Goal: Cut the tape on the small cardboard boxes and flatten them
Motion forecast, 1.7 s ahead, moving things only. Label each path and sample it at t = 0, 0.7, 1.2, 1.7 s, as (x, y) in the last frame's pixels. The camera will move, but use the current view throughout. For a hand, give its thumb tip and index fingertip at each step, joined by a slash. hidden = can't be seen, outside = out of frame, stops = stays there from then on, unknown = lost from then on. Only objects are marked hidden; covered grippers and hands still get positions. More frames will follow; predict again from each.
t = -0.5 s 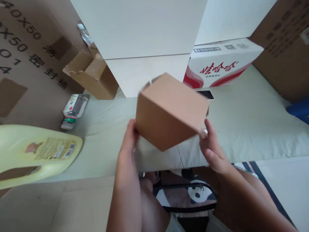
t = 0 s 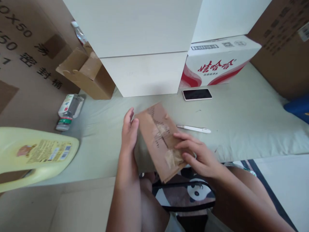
small taped brown cardboard box: (161, 142) (160, 148) stops
white utility knife: (194, 129) (187, 130) (187, 159) (186, 154)
left hand: (140, 119)/(137, 113) (140, 121)/(138, 118) (141, 121)/(139, 118) (142, 121)/(141, 118)
right hand: (184, 153)/(176, 151) (191, 133)/(188, 137) (193, 175)/(188, 161) (184, 157)/(178, 152)

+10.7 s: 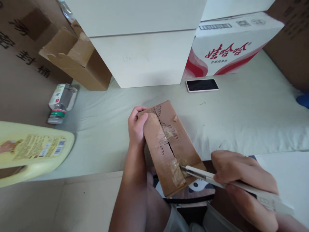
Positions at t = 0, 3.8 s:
white utility knife: (232, 187) (249, 197)
right hand: (228, 182)/(224, 193) (250, 202)/(236, 203)

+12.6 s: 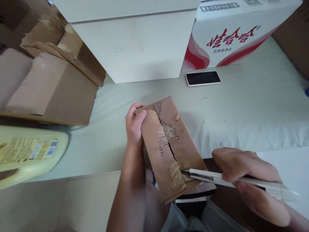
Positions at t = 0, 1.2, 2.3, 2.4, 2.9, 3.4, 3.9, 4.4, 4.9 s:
white utility knife: hidden (231, 177) (233, 170) (233, 170) (232, 169) (232, 168) (231, 167) stops

